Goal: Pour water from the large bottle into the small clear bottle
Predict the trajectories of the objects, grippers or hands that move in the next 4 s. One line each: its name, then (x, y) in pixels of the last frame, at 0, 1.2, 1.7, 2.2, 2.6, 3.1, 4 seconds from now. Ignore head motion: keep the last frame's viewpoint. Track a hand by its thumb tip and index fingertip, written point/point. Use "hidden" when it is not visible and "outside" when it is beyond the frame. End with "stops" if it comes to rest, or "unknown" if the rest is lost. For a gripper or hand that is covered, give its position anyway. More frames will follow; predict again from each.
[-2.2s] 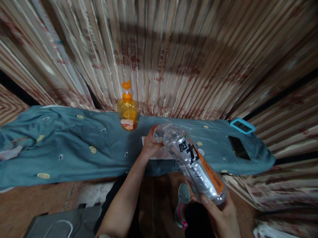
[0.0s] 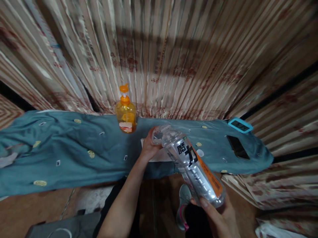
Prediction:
right hand: (199, 191)/(207, 182) (200, 198)/(208, 186) stops

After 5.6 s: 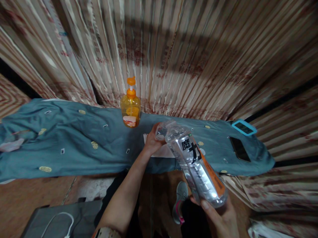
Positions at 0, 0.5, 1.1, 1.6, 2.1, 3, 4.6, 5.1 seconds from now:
right hand: (198, 194)/(208, 180) (198, 193)/(208, 186) (199, 193)/(209, 185) (199, 192)/(209, 186) (199, 193)/(208, 185) (205, 199)/(206, 185) (201, 195)/(204, 182) (199, 193)/(202, 182)

